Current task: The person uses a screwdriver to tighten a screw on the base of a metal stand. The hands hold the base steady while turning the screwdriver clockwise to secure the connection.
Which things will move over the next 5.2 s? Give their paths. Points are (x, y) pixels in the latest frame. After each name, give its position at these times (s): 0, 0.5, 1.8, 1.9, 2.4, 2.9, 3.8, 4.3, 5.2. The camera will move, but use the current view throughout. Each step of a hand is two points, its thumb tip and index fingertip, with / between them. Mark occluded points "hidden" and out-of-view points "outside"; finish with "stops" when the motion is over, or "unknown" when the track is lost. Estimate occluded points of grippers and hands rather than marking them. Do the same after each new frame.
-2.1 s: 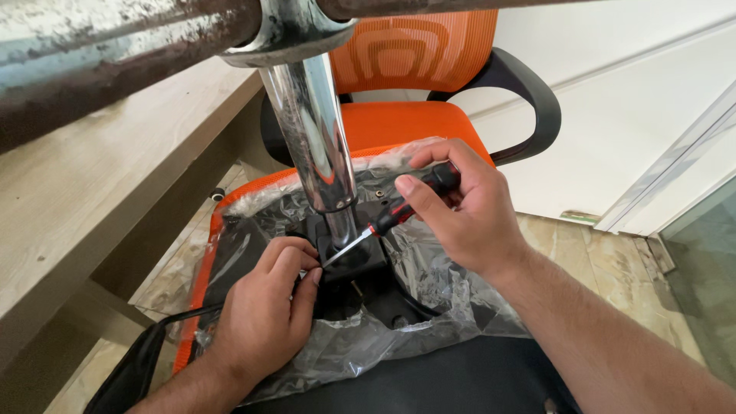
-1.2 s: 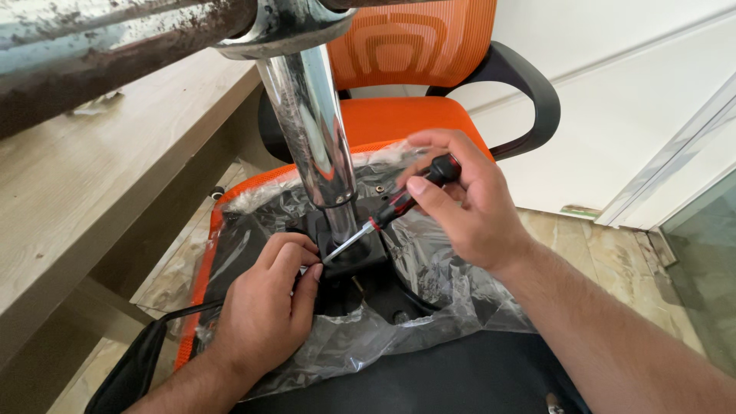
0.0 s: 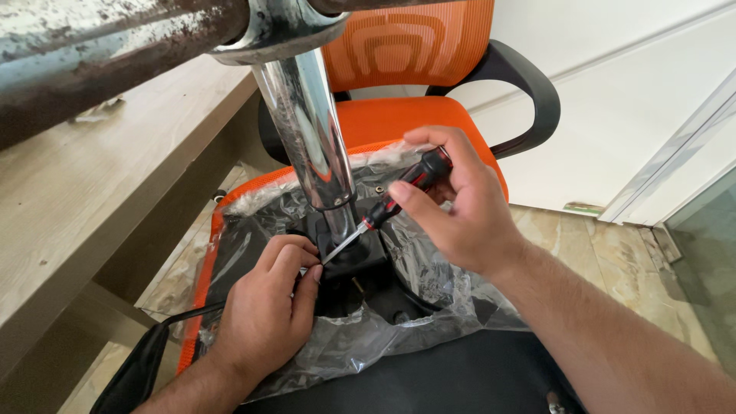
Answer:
black and red screwdriver: (386, 206) (382, 207) (374, 223) (370, 228) (354, 220) (353, 216) (363, 227) (352, 230) (360, 212)
right hand: (398, 191)/(409, 146) (390, 192)/(403, 139) (335, 257)/(344, 234) (331, 266)/(338, 235) (321, 260)/(333, 235) (332, 256)/(332, 232) (332, 263)/(330, 237) (338, 262)/(326, 247) (338, 252)/(339, 227)

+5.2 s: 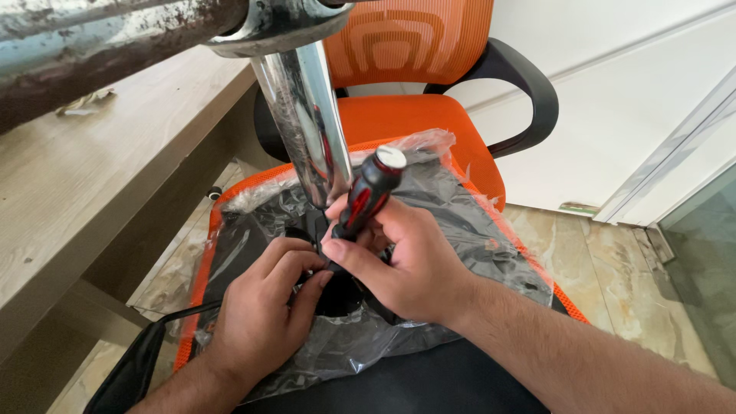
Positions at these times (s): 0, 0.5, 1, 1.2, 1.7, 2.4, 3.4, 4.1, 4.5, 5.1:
black and red screwdriver: (358, 209) (354, 212) (345, 214) (354, 221) (347, 212) (343, 216) (362, 207) (362, 206) (353, 212) (355, 212)
right hand: (335, 250)/(337, 224) (339, 248)/(333, 228) (326, 257)/(330, 237) (326, 266)/(333, 244) (334, 253)/(330, 226) (329, 252)/(335, 231) (345, 238)/(347, 224) (343, 237)/(348, 223) (331, 248)/(338, 227) (334, 251)/(334, 231)

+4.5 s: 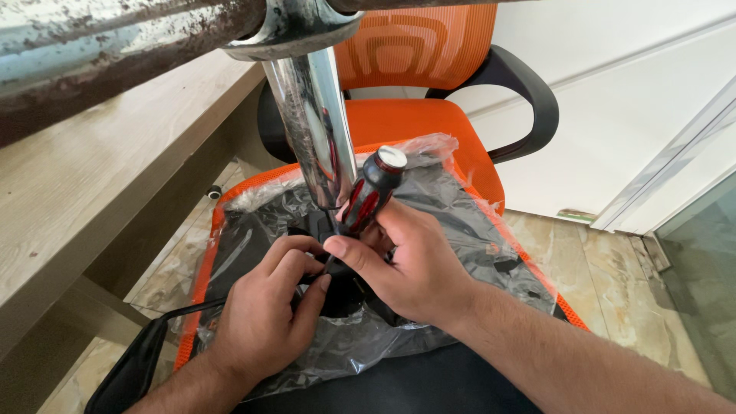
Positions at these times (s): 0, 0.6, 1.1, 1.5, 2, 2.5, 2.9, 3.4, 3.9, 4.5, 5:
black and red screwdriver: (359, 213) (361, 213) (352, 216) (349, 219) (341, 229) (335, 234) (332, 244) (374, 233) (371, 219) (375, 212) (370, 206)
right hand: (336, 248)/(343, 228) (340, 251)/(340, 232) (337, 252)/(332, 231) (334, 257)/(330, 234) (323, 273)/(340, 255) (320, 275)/(335, 254) (312, 280)/(330, 261) (339, 259)/(343, 244) (341, 243)/(347, 230) (345, 237)/(347, 236) (344, 235)/(345, 230)

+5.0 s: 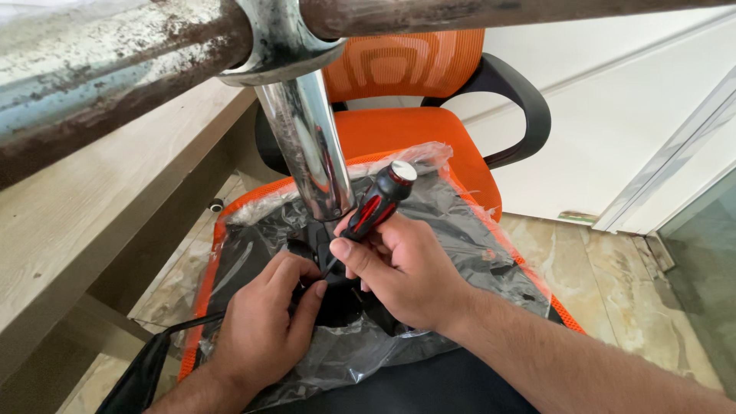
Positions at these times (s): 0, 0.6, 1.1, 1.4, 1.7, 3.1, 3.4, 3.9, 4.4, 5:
black and red screwdriver: (365, 219) (367, 231) (358, 220) (364, 221) (366, 215) (377, 215) (373, 212) (380, 217) (380, 215) (376, 211)
right hand: (339, 248)/(341, 242) (328, 259)/(340, 263) (331, 255)/(342, 251) (338, 251)/(356, 251) (349, 246)/(357, 241) (345, 250)/(362, 260) (347, 252)/(366, 262) (348, 252)/(370, 264) (358, 238)/(373, 220) (364, 220)/(372, 221)

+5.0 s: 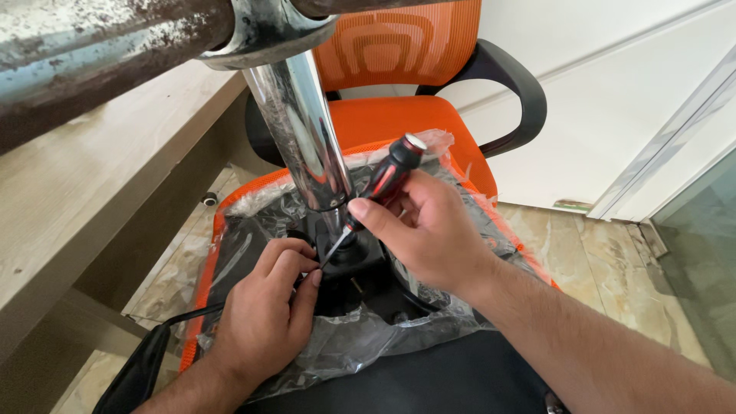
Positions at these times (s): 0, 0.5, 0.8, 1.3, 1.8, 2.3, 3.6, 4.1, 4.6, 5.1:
right hand: (360, 208)/(368, 209) (355, 217)/(360, 206) (354, 219)/(367, 208) (374, 201)/(401, 112) (396, 186)/(406, 123) (381, 187)/(389, 185) (393, 171)/(390, 131) (385, 182)/(400, 126) (393, 181)/(401, 123) (387, 189)/(403, 124)

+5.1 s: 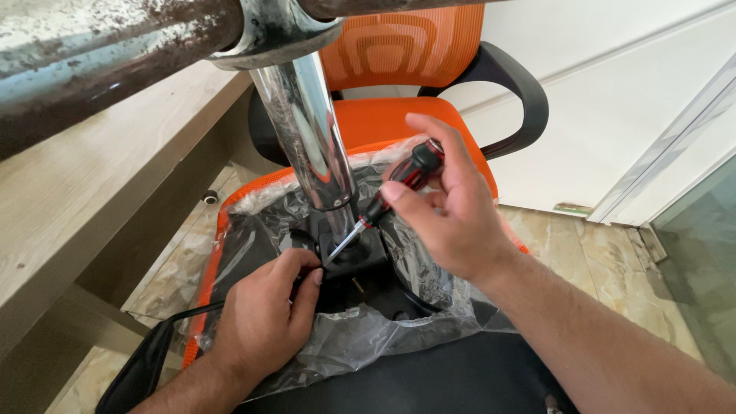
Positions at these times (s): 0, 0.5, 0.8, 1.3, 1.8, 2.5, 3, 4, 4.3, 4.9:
right hand: (390, 190)/(406, 126) (384, 187)/(402, 137) (381, 190)/(401, 131) (384, 193)/(404, 118) (390, 188)/(404, 125) (395, 175)/(399, 139) (393, 177)/(395, 160) (431, 158)/(403, 145) (422, 159)/(405, 159) (370, 206)/(383, 210)

